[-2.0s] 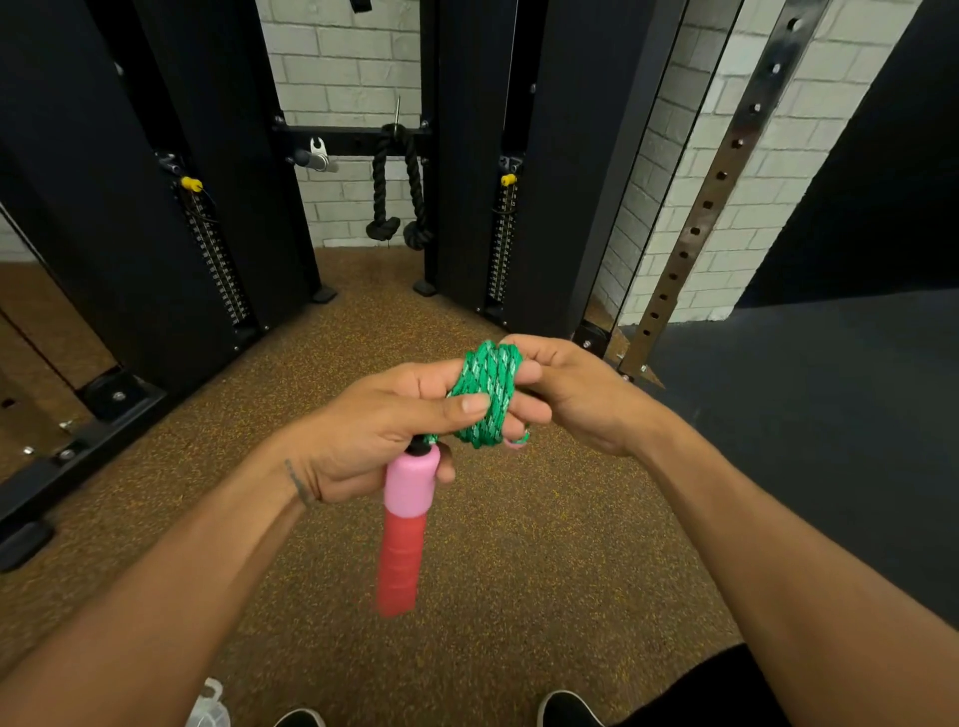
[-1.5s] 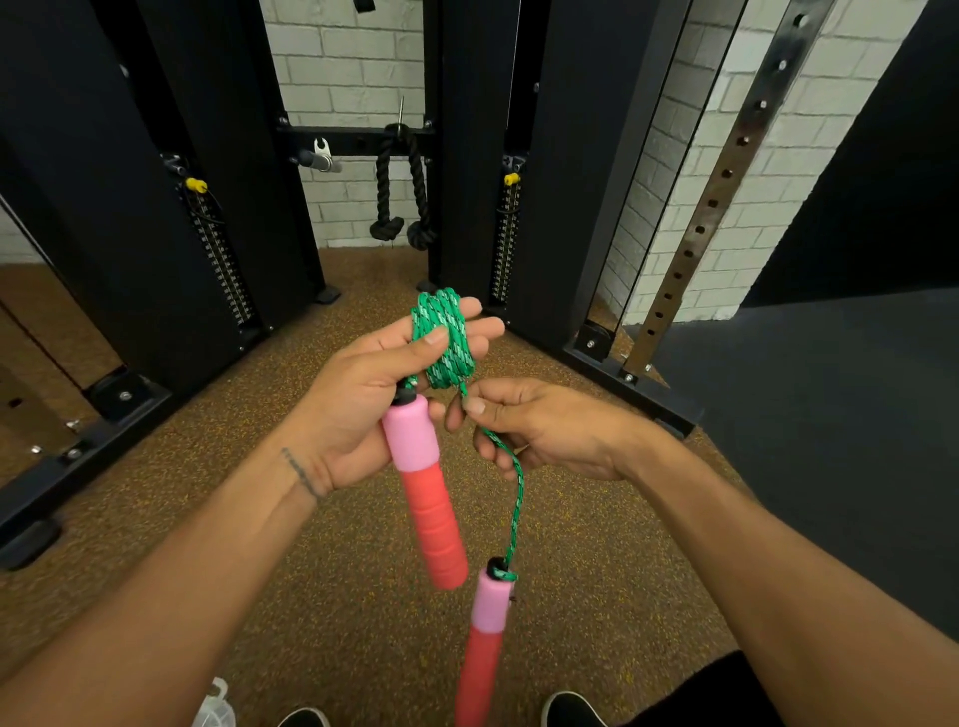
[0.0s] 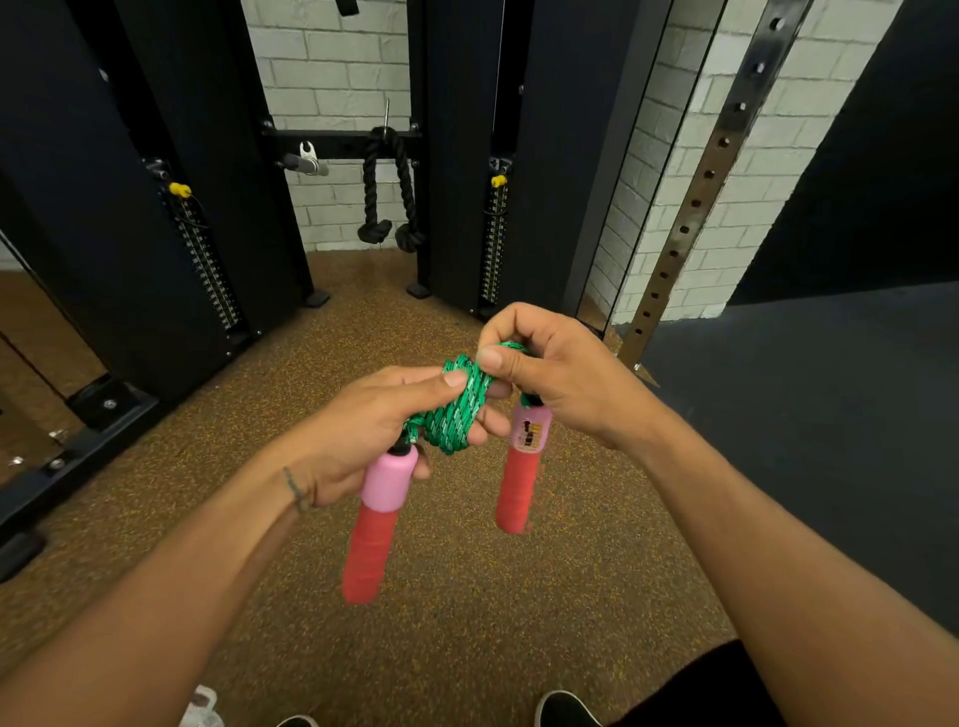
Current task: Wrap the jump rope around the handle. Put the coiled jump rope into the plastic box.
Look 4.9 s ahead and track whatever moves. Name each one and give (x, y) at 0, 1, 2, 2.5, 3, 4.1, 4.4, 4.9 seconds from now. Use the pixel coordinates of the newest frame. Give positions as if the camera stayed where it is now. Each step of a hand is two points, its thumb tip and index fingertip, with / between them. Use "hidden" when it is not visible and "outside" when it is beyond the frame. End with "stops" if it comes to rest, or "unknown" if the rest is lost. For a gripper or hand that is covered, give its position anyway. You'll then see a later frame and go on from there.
green jump rope with red and pink handles: (453, 435) (447, 426) (432, 440) (439, 417) (441, 398) (234, 505) (100, 664) outside
left hand: (469, 376)/(501, 393) (453, 341)/(481, 353) (471, 344)/(464, 356) (481, 328)/(468, 339) (472, 322)/(456, 321) (212, 435)/(218, 400) (56, 613)/(73, 583) outside
right hand: (477, 360)/(482, 361) (465, 361)/(433, 353) (439, 359)/(416, 379) (449, 339)/(428, 354) (455, 317)/(439, 331) (260, 412)/(241, 423) (121, 572)/(113, 581) outside

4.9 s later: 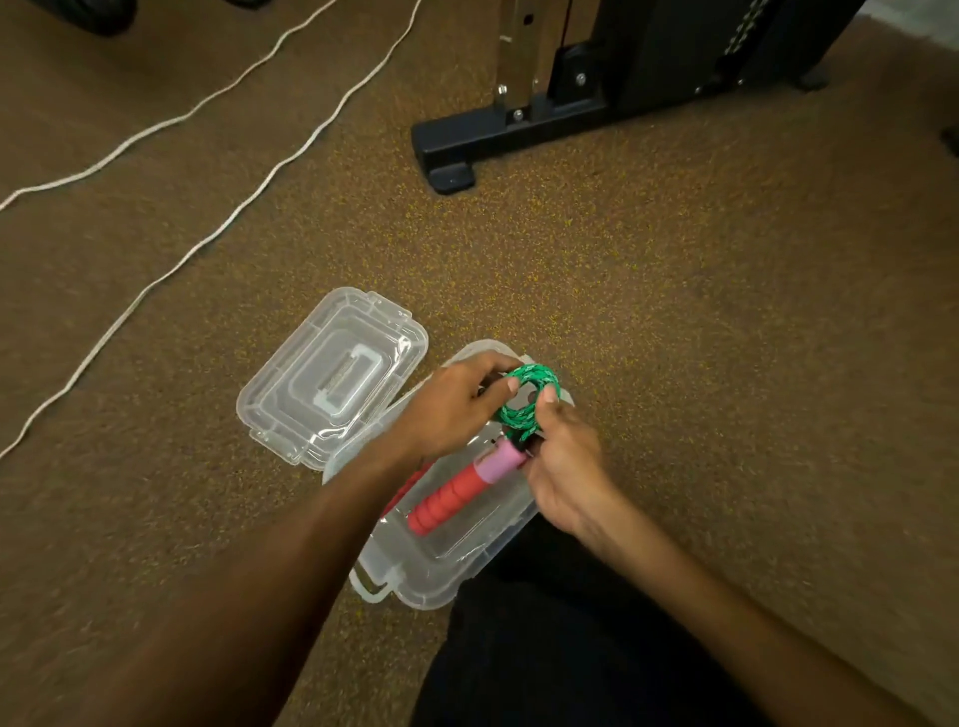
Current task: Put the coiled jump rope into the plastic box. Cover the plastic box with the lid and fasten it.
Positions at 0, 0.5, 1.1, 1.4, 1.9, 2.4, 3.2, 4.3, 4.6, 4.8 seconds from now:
green jump rope with red and pink handles: (506, 435) (501, 445) (495, 446) (468, 438) (473, 449) (466, 436) (464, 454) stops
clear plastic lid with handle: (333, 376) (333, 376) (333, 376) (333, 376) (333, 376) (333, 376) (341, 375) (381, 333) (388, 338) (424, 399)
left hand: (516, 380)/(521, 372) (502, 405)/(510, 399) (498, 438)/(501, 407) (494, 454)/(485, 431) (494, 486)/(474, 481) (499, 458)/(482, 436) (344, 311)/(330, 297) (403, 234)/(390, 258) (451, 269)/(425, 275) (511, 360)/(475, 341)
right hand: (542, 390)/(519, 389) (522, 420)/(505, 419) (506, 418)/(507, 428) (490, 423)/(503, 436) (500, 425)/(497, 435) (487, 431)/(472, 428) (429, 322)/(433, 328) (477, 338)/(464, 328) (500, 328)/(481, 323) (513, 319)/(494, 313)

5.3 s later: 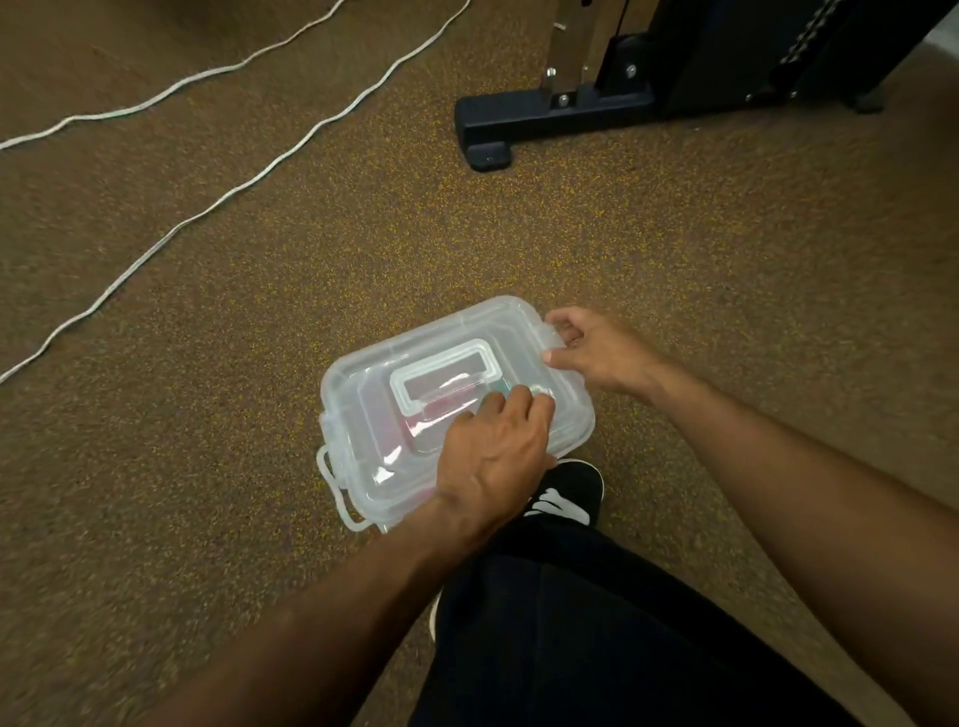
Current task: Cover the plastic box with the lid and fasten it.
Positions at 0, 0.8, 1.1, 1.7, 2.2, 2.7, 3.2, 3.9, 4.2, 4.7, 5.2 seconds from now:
left hand: (557, 456)/(536, 414) (536, 437)/(541, 391) (554, 441)/(544, 387) (564, 404)/(520, 317) (562, 427)/(522, 317) (562, 427)/(521, 318) (562, 414)/(520, 319) (364, 437)/(335, 477) (367, 437)/(339, 463) (376, 433)/(343, 450) (373, 429)/(326, 438)
right hand: (539, 353)/(542, 317) (536, 327)/(532, 296) (537, 328)/(533, 297) (542, 332)/(533, 354) (541, 343)/(560, 317) (543, 342)/(562, 317) (544, 359)/(552, 317) (429, 501)/(376, 413) stops

